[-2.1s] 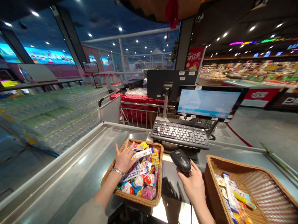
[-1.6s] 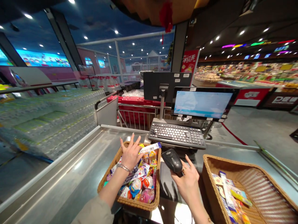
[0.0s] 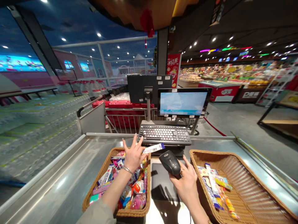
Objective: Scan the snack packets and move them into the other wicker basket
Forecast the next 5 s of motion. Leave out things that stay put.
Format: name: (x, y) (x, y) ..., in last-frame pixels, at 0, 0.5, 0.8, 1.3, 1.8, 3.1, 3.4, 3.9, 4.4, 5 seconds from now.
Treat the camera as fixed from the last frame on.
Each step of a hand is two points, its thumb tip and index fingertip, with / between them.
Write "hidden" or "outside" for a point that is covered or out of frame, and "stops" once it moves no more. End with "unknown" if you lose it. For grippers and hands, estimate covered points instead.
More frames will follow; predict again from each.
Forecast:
black handheld barcode scanner: (170, 164) (193, 165) (210, 169) (241, 183) (261, 189) (170, 163) (165, 164) (161, 165) (162, 165) (164, 166)
white and purple candy stick: (153, 149) (169, 151) (181, 155) (200, 168) (217, 193) stops
left hand: (145, 151)/(145, 150) (162, 152)/(161, 150) (175, 154)/(174, 151) (197, 164)/(195, 159) (205, 164)/(212, 154) (133, 171)/(136, 161) (124, 182)/(127, 171) (118, 192)/(119, 186) (116, 183)/(117, 186) (118, 186)/(117, 176)
right hand: (172, 173)/(171, 166) (192, 174)/(193, 168) (207, 177)/(210, 173) (237, 189)/(241, 187) (253, 193)/(257, 193) (169, 170)/(171, 168) (164, 172)/(167, 169) (159, 173)/(162, 169) (160, 173)/(162, 170) (162, 173)/(165, 171)

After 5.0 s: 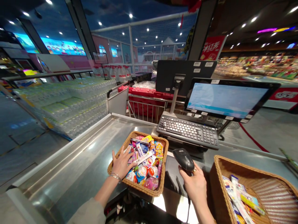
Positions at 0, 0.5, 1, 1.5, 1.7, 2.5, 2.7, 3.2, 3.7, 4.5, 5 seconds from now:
black handheld barcode scanner: (184, 161) (179, 159) (181, 159) (182, 159) (183, 158) (185, 164) (183, 164) (180, 165) (178, 165) (185, 162) (204, 163)
white and purple candy stick: (144, 157) (143, 159) (145, 161) (146, 156) (147, 154) (164, 152) (165, 153) (165, 152) (165, 152) (166, 151) (179, 152)
left hand: (135, 163)/(135, 154) (135, 167)/(133, 162) (136, 162)/(135, 160) (136, 153)/(138, 152) (137, 150)/(138, 149) (156, 151)/(157, 149) (157, 151)/(158, 149) (157, 150)/(158, 148) (157, 149)/(158, 148) (160, 148)/(161, 147) (171, 147)/(172, 147)
right hand: (181, 167)/(183, 166) (176, 167)/(178, 164) (178, 166)/(181, 164) (179, 166)/(181, 163) (180, 166)/(182, 163) (187, 173)/(185, 167) (186, 175)/(183, 166) (183, 176)/(180, 170) (182, 175)/(178, 170) (187, 171)/(185, 164) (203, 172)/(204, 165)

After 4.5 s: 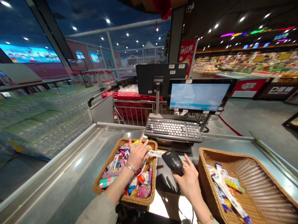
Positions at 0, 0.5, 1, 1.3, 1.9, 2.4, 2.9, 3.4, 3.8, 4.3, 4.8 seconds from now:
black handheld barcode scanner: (173, 162) (189, 160) (220, 166) (249, 177) outside (258, 177) (198, 158) (175, 157) (169, 156) (167, 154) (166, 154)
white and purple candy stick: (156, 154) (167, 153) (185, 155) (196, 158) (222, 177) (222, 177) hidden hidden hidden hidden hidden
left hand: (148, 152)/(149, 151) (158, 150)/(159, 149) (177, 148)/(177, 148) (190, 150)/(191, 149) (216, 156)/(227, 147) (189, 154)/(194, 143) (161, 164)/(162, 149) (137, 166)/(136, 153) (124, 158)/(124, 148) (122, 148)/(127, 147) (123, 149)/(125, 151)
right hand: (175, 171)/(173, 164) (189, 168)/(189, 162) (215, 172)/(219, 169) (241, 181)/(244, 180) (288, 206)/(292, 208) (247, 179)/(248, 181) (195, 164)/(196, 162) (172, 163)/(175, 159) (167, 163)/(169, 160) (164, 161)/(167, 158) (164, 160)/(167, 157)

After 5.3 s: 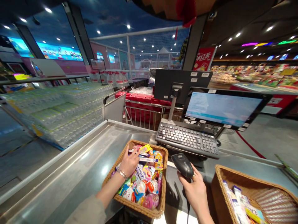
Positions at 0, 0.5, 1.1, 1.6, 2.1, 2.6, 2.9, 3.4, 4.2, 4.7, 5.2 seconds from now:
black handheld barcode scanner: (183, 166) (184, 169) (187, 170) (185, 170) (184, 173) (186, 174) (191, 174) (217, 175) outside (264, 195) (222, 182)
white and purple candy stick: (147, 159) (147, 166) (150, 161) (159, 154) (165, 152) (169, 153) (174, 153) (192, 156) (256, 195) (254, 206) (252, 215)
left hand: (139, 159)/(139, 162) (142, 169)/(143, 162) (144, 163)/(144, 159) (152, 158)/(152, 154) (158, 156)/(157, 152) (162, 154)/(162, 151) (168, 155)/(167, 151) (185, 157)/(184, 152) (246, 186)/(248, 181) (207, 173)/(214, 166) (161, 164)/(165, 156)
right hand: (180, 173)/(182, 168) (182, 177)/(184, 171) (186, 178)/(187, 172) (185, 181)/(184, 176) (188, 185)/(184, 179) (189, 185)/(186, 181) (193, 187)/(190, 180) (216, 185)/(216, 178) outside (258, 202)/(255, 198) unknown

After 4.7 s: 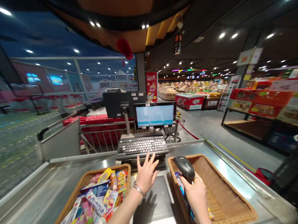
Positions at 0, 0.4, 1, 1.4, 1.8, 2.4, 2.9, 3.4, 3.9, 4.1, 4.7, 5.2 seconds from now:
black handheld barcode scanner: (184, 167) (165, 172) (140, 179) (136, 178) (136, 179) (138, 179) (138, 179) (136, 181) (128, 184) stops
white and purple candy stick: (187, 178) (191, 184) stops
white and purple candy stick: hidden hidden hidden hidden hidden (107, 189) (109, 189) (107, 187) (108, 178) (108, 177) (108, 176) (109, 174)
left hand: (156, 170)/(159, 162) (119, 185)/(122, 174) (92, 195)/(97, 183) (92, 190)/(98, 185) (97, 186)/(100, 187) (108, 194)/(110, 184) (105, 194)/(107, 185) (103, 190)/(106, 186) (106, 182)/(107, 179) stops

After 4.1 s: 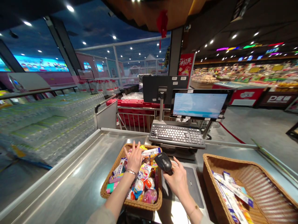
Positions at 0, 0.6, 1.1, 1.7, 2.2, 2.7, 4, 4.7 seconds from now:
black handheld barcode scanner: (164, 163) (163, 163) (163, 162) (176, 160) (203, 162) (255, 182) (234, 167) (189, 159)
white and purple candy stick: (151, 152) (151, 151) (152, 150) (163, 149) (184, 151) (212, 161) (226, 186) (226, 186)
left hand: (144, 155)/(144, 152) (144, 155)/(144, 152) (145, 154)/(144, 151) (155, 151)/(155, 148) (173, 150)/(173, 148) (195, 155)/(196, 154) (184, 156)/(188, 148) (157, 158)/(159, 149)
right hand: (166, 171)/(164, 168) (165, 171)/(163, 168) (166, 171)/(163, 167) (178, 169)/(176, 166) (203, 171)/(202, 168) (253, 188)/(252, 189) (228, 171)/(228, 175) (189, 165)/(188, 164)

